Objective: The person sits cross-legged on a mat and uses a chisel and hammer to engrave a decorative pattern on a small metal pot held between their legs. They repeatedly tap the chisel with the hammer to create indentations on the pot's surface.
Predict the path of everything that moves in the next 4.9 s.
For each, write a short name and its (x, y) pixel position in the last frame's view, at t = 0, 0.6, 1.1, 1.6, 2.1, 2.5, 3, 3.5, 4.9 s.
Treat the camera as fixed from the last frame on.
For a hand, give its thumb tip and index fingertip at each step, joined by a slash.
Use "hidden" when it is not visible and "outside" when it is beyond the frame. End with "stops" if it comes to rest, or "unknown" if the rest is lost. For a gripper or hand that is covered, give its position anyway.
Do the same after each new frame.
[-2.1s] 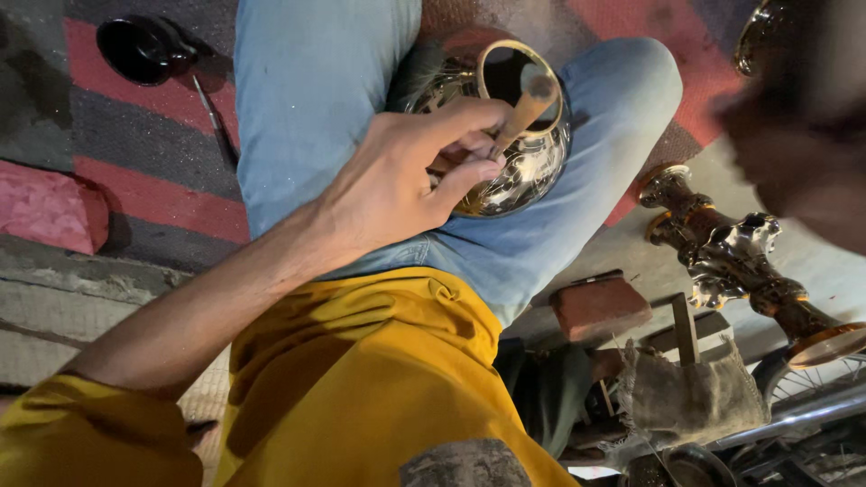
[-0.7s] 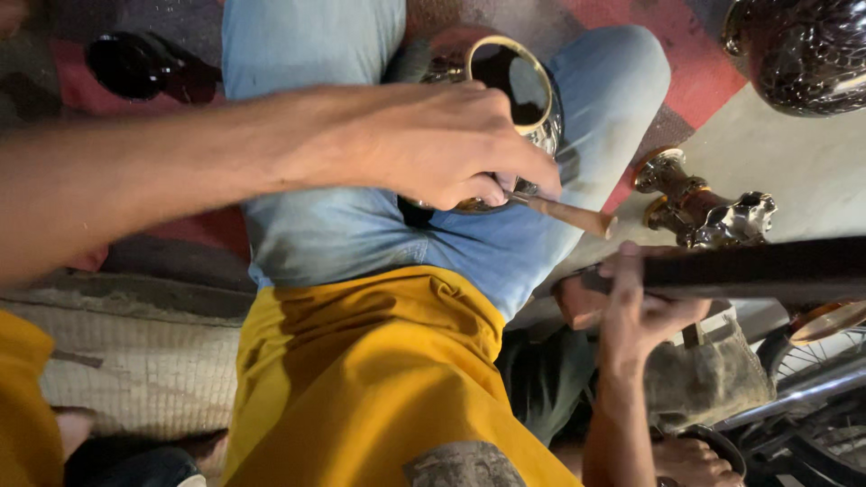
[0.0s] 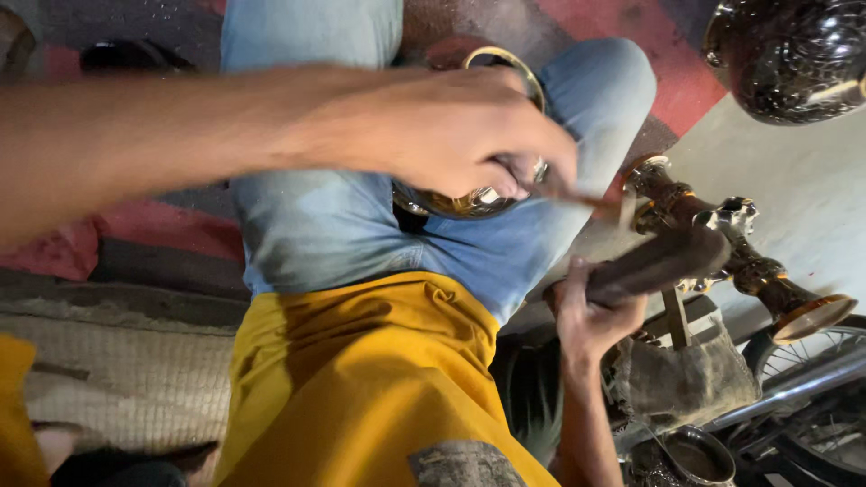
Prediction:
wooden-handled chisel: (582, 200) (544, 177) (487, 169) (456, 167) (520, 155) (532, 168) (549, 203) (540, 247) (545, 211)
wooden stick hammer: (649, 266) (768, 212) (658, 117) (582, 90) (656, 96) (757, 127) (663, 206) (692, 302) (690, 244)
left hand: (514, 199)/(573, 186) (490, 198)/(535, 168) (477, 194)/(493, 154) (461, 198)/(459, 153) (493, 193)/(512, 152) (493, 197)/(517, 156) (496, 213)/(536, 192) (486, 231)/(533, 233) (502, 213)/(551, 198)
right hand: (580, 260)/(598, 267) (674, 217)/(678, 225) (675, 189)/(712, 183) (672, 161)/(696, 153) (690, 184)/(716, 151) (672, 196)/(698, 203) (656, 231)/(673, 232) (584, 255)/(593, 264) (650, 236)/(678, 218)

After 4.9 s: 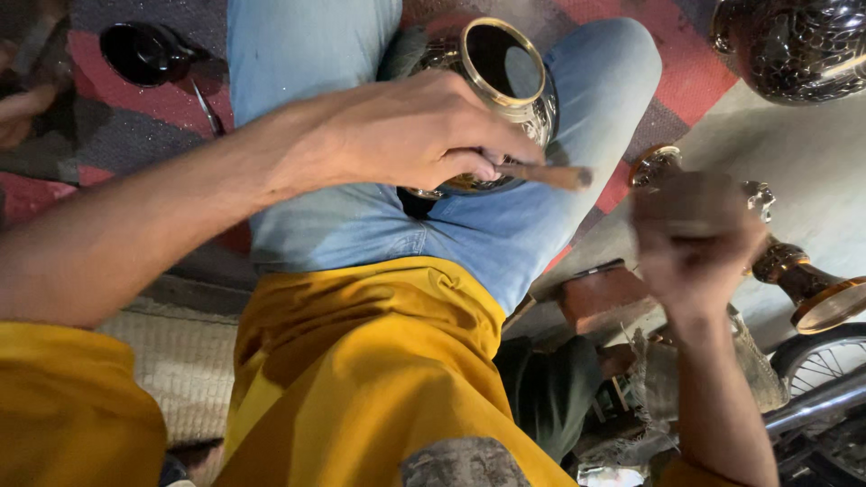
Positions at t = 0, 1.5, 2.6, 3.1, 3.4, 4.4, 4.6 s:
wooden-handled chisel: (541, 174) (596, 112) outside outside outside outside outside
wooden stick hammer: (693, 210) outside outside outside outside outside outside
left hand: (499, 178)/(547, 160) (514, 134)/(588, 85) outside outside outside outside outside
right hand: (651, 204)/(679, 184) (834, 135)/outside outside outside outside outside (759, 34)/(783, 33)

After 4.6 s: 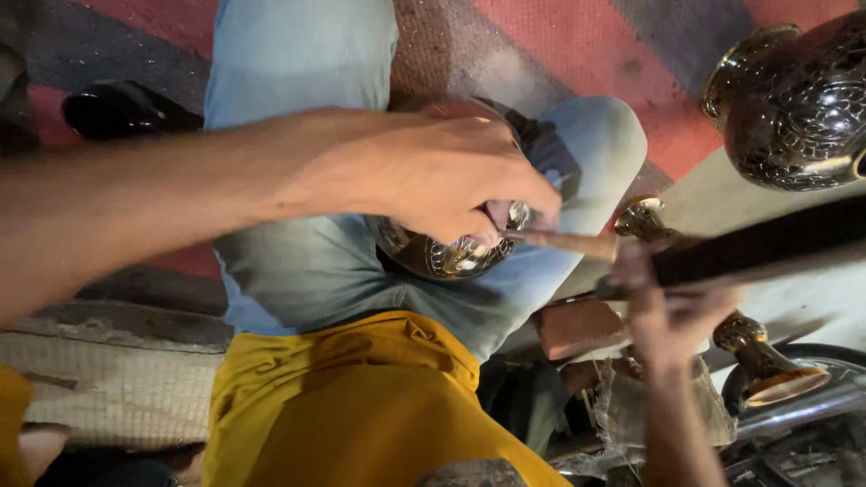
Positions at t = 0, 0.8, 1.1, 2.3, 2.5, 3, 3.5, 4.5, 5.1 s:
wooden-handled chisel: (562, 242) (533, 295) (572, 173) (464, 171) (491, 178) (536, 199) (559, 258) (485, 173) (464, 179)
wooden stick hammer: (751, 252) (702, 396) (702, 273) (573, 109) (606, 122) (804, 153) (745, 307) (712, 111) (719, 82)
left hand: (486, 237)/(538, 229) (513, 245)/(552, 254) (515, 193)/(557, 166) (461, 219)/(460, 171) (464, 228)/(471, 182) (490, 234)/(519, 198) (491, 258)/(540, 249) (456, 227)/(467, 176) (450, 230)/(457, 178)
right hand: (624, 251)/(642, 249) (601, 298)/(617, 310) (589, 270)/(606, 268) (647, 120)/(638, 108) (659, 134)/(661, 114) (686, 220)/(698, 213) (647, 287)/(672, 286) (655, 192)/(666, 178) (650, 155)/(662, 137)

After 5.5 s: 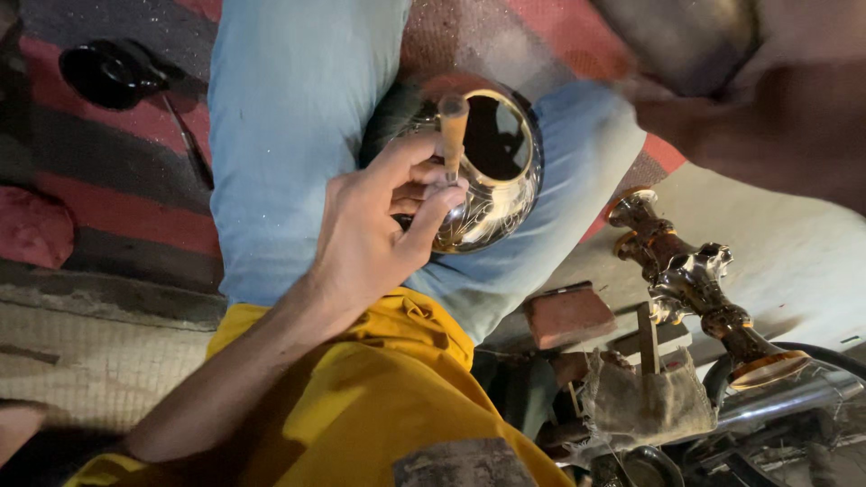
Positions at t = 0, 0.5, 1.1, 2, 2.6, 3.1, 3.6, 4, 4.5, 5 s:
wooden-handled chisel: (452, 138) (413, 185) (429, 186) (520, 197) (519, 229) (499, 266) (204, 230) (181, 239) (185, 313) (270, 306)
wooden stick hammer: (683, 38) (505, 46) (581, 69) (631, 164) (675, 156) (606, 256) (585, 292) hidden hidden hidden
left hand: (452, 192)/(451, 143) (452, 212)/(419, 191) (462, 215)/(438, 187) (496, 236)/(513, 196) (484, 261)/(502, 226) (475, 300)/(493, 261) (265, 268)/(228, 222) (238, 275)/(209, 234) (236, 319)/(193, 306) (310, 323)/(286, 301)
right hand: (636, 110)/(647, 85) (641, 136)/(650, 106) (648, 149)/(657, 108) (678, 204)/(704, 172) (677, 236)/(703, 238) (661, 316)/(690, 307) (553, 299)/(554, 292) (577, 319)/(586, 323) (434, 224)/(496, 194) (510, 204)/(511, 213)

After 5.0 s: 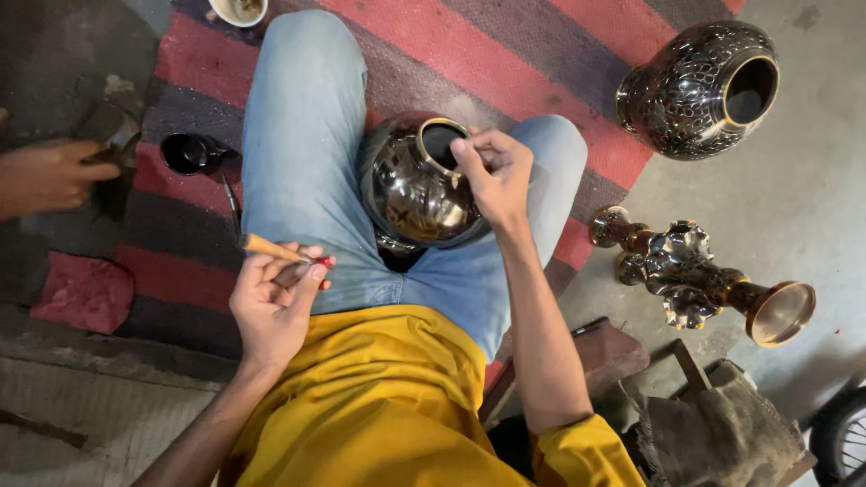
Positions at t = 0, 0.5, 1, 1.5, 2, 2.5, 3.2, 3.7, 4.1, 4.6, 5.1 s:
wooden-handled chisel: (280, 252) (358, 146) (496, 94) (513, 125) (516, 142) (511, 152) (488, 110) (433, 102) (496, 125) (503, 141) (498, 189)
wooden stick hammer: hidden hidden hidden (555, 225) (599, 169) (617, 200) (598, 115) (594, 53) (608, 96) (596, 174) (564, 273)
left hand: (314, 271)/(293, 249) (373, 185)/(366, 147) (472, 127)/(491, 89) (469, 142)/(502, 124) (464, 153)/(492, 145) (463, 155)/(505, 152) (451, 128)/(480, 108) (431, 134)/(430, 102) (458, 145)/(487, 126) (463, 155)/(495, 141) (451, 174)/(485, 185)
right hand: (456, 138)/(461, 152) (463, 129)/(489, 148) (540, 197)/(548, 183) (567, 200)/(550, 189) (554, 194)/(568, 187) (549, 210)/(565, 209) (566, 153)/(584, 149) (562, 90)/(568, 86) (573, 123)/(574, 121) (558, 195)/(568, 189) (565, 256)/(569, 260)

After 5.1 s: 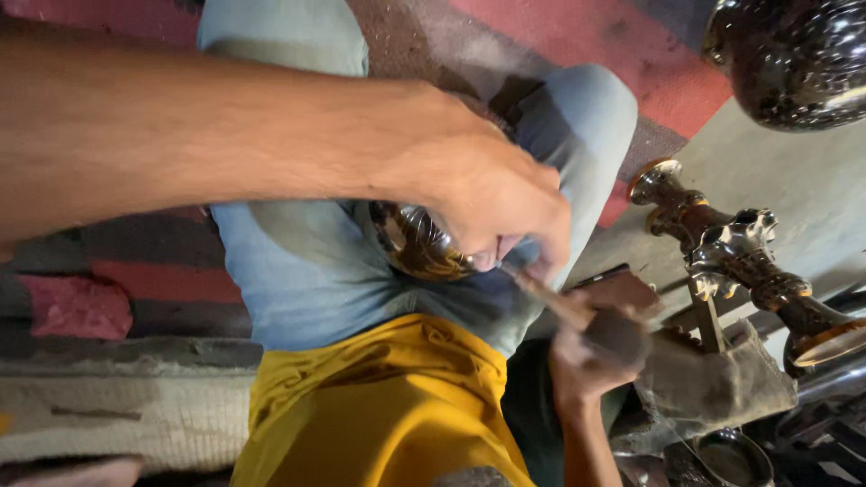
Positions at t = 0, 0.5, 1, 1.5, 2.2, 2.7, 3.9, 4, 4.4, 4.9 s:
wooden-handled chisel: (549, 298) (553, 252) (533, 213) (501, 197) (413, 201) (548, 214) (545, 298) (544, 294) (534, 251) (516, 223)
wooden stick hammer: (616, 338) (743, 307) (773, 181) (714, 96) (527, 76) (741, 195) (733, 378) (630, 332) (658, 253) (820, 172)
left hand: (479, 265)/(529, 280) (475, 255)/(547, 241) (476, 243)/(517, 215) (464, 238)/(491, 197) (437, 245)/(415, 217) (486, 243)/(528, 211) (475, 269)/(534, 283) (475, 272)/(535, 282) (466, 258)/(516, 233) (458, 250)/(506, 215)
right hand: (620, 317)/(623, 316) (635, 286)/(654, 291) (644, 227)/(649, 233) (640, 187)/(660, 175) (631, 158)/(633, 109) (636, 232)/(649, 220) (605, 316)/(635, 319) (579, 307)/(606, 306) (652, 261)/(677, 266) (696, 235)/(714, 237)

